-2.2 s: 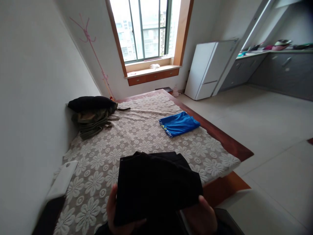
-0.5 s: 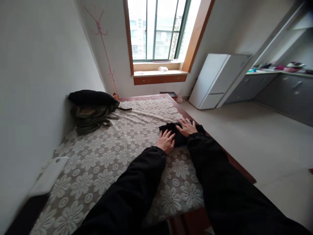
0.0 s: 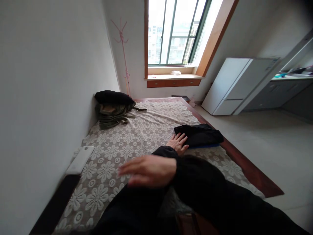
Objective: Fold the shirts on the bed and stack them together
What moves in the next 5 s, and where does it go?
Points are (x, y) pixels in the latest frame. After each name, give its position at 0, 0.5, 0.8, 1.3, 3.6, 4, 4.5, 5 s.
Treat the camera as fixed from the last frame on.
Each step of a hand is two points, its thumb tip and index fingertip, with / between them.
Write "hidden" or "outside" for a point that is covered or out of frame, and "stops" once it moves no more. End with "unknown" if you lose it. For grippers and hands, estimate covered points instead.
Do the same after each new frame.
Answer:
black T-shirt with red logo and white trim: (114, 99) (114, 99) (114, 99) (115, 97) hidden (148, 156) (156, 163) (154, 165)
crumpled black garment: hidden hidden hidden hidden hidden (94, 136) (86, 117) (69, 139)
left hand: (189, 148)/(188, 138) (166, 145)/(165, 142) (129, 117)/(131, 116) (115, 100)/(114, 93) unknown
right hand: (123, 210)/(120, 195) (155, 143)/(155, 141) (143, 132)/(141, 133) (140, 138)/(139, 140) (139, 133)/(136, 128) (153, 144)/(150, 143) (173, 148)/(166, 149) (169, 155)/(171, 155)

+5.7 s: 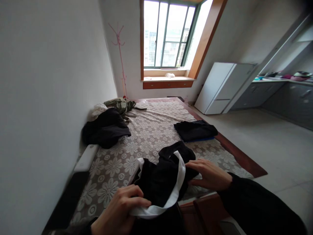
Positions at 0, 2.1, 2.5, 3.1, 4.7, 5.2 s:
black T-shirt with red logo and white trim: (161, 180) (165, 181) (161, 175) (160, 170) (156, 122) (199, 32)
crumpled black garment: (105, 129) (105, 129) (111, 116) (128, 110) hidden (131, 115)
left hand: (138, 214)/(152, 208) (134, 152)/(131, 143) (104, 117)/(106, 118) (130, 115)/(131, 117) (122, 66)/(124, 68) (102, 83)/(96, 62)
right hand: (189, 181)/(184, 171) (168, 147)/(171, 150) (167, 150)/(169, 155) (167, 151)/(169, 155) (189, 74)/(187, 81) (287, 54)/(270, 71)

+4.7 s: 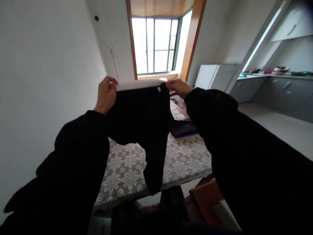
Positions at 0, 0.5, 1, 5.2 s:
black T-shirt with red logo and white trim: (144, 121) (150, 72) (145, 159) (150, 163)
left hand: (115, 85)/(117, 86) (104, 99)/(100, 88) (127, 202)/(133, 191) (126, 206)/(133, 191)
right hand: (164, 85)/(164, 89) (199, 77)/(194, 85) (168, 195)/(163, 183) (186, 197)/(185, 184)

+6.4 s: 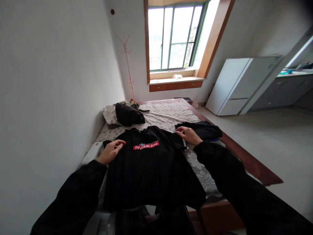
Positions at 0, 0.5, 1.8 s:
left hand: (123, 145)/(126, 144) (116, 136)/(115, 137) (122, 132)/(120, 131)
right hand: (177, 132)/(176, 132) (172, 130)/(173, 131) (168, 126)/(168, 126)

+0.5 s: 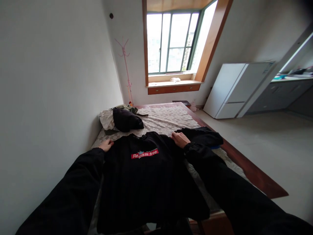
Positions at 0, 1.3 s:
left hand: (113, 143)/(112, 145) (119, 138)/(117, 138)
right hand: (172, 138)/(173, 138) (167, 132)/(168, 132)

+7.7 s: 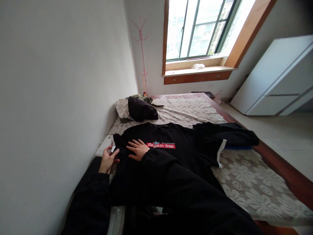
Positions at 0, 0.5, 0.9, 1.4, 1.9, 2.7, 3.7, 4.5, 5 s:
left hand: (118, 150)/(112, 147) (130, 161)/(139, 147) (125, 163)/(134, 155) (125, 166)/(134, 160) (132, 139)/(137, 136) (133, 129)/(136, 128) (119, 160)/(122, 158) (115, 174)/(118, 174) (124, 158)/(124, 151)
right hand: (129, 157)/(126, 148) (139, 134)/(139, 128) (146, 141)/(143, 131) (147, 143)/(141, 135) (147, 144)/(142, 136) (147, 143)/(141, 136) (145, 143)/(139, 139) (145, 144)/(140, 140) (143, 143)/(139, 138)

